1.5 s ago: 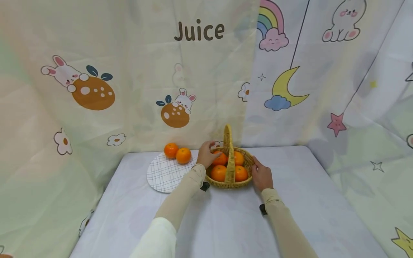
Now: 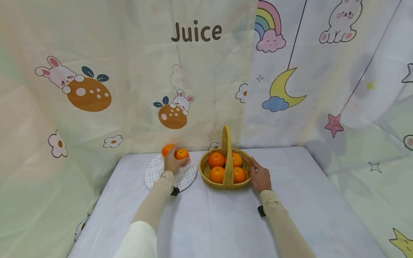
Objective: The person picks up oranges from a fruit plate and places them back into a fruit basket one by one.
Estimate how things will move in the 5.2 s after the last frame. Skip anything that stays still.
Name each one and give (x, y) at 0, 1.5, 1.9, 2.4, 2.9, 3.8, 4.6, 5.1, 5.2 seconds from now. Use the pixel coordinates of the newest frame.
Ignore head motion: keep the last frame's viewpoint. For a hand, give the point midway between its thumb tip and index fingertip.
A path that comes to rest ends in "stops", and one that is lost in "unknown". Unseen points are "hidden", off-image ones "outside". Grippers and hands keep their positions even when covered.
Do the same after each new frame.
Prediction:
light orange mandarin: (182, 156) (183, 156) (186, 154) (190, 153) (200, 152) (224, 157) (225, 160) stops
left hand: (183, 152) (184, 157) (187, 154) (191, 153) (202, 152) (227, 157) (227, 160) (225, 160) (224, 159)

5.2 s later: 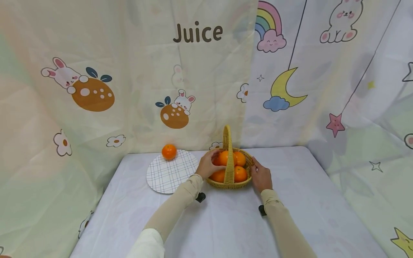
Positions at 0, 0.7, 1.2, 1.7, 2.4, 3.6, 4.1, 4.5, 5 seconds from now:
deep orange mandarin: (169, 151) (169, 151) (169, 151) (169, 151) (169, 151) (169, 153) (166, 153) (167, 156) (178, 156)
left hand: (225, 159) (196, 158) (179, 162) (169, 157) (166, 153) (168, 155) (166, 154) (167, 156) (178, 156)

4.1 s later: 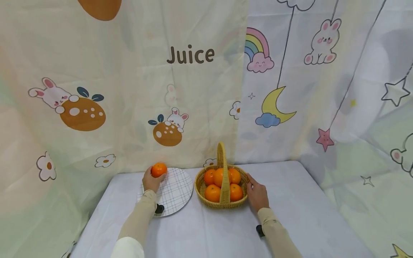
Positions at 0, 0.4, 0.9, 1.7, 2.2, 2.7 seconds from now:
deep orange mandarin: (159, 170) (160, 173) (172, 173) (191, 174) (199, 175) hidden
left hand: (159, 171) (159, 173) (171, 173) (191, 174) (199, 175) unknown

